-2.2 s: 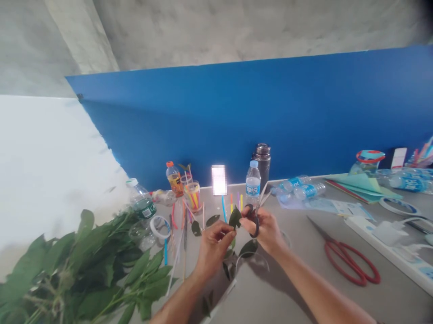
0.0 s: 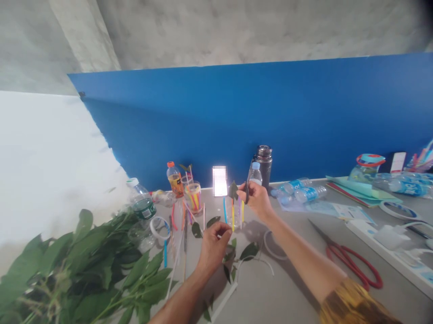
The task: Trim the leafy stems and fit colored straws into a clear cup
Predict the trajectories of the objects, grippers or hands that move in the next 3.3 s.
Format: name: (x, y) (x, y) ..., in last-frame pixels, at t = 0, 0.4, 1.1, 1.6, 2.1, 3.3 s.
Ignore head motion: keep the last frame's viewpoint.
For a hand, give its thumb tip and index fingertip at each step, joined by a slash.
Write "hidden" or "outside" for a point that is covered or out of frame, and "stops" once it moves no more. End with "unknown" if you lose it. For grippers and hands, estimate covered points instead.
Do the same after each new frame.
small black-handled scissors: (248, 189) (247, 191) (246, 193) (256, 186) (268, 186) (265, 196)
left hand: (230, 232)/(232, 234) (230, 232)/(233, 234) (230, 233)/(233, 235) (230, 232)/(232, 235) (233, 235)/(236, 239) (248, 246)/(243, 252)
right hand: (238, 192)/(240, 191) (238, 194)/(239, 193) (237, 197)/(239, 197) (243, 189)/(247, 188) (255, 193)/(258, 196) (254, 200)/(258, 204)

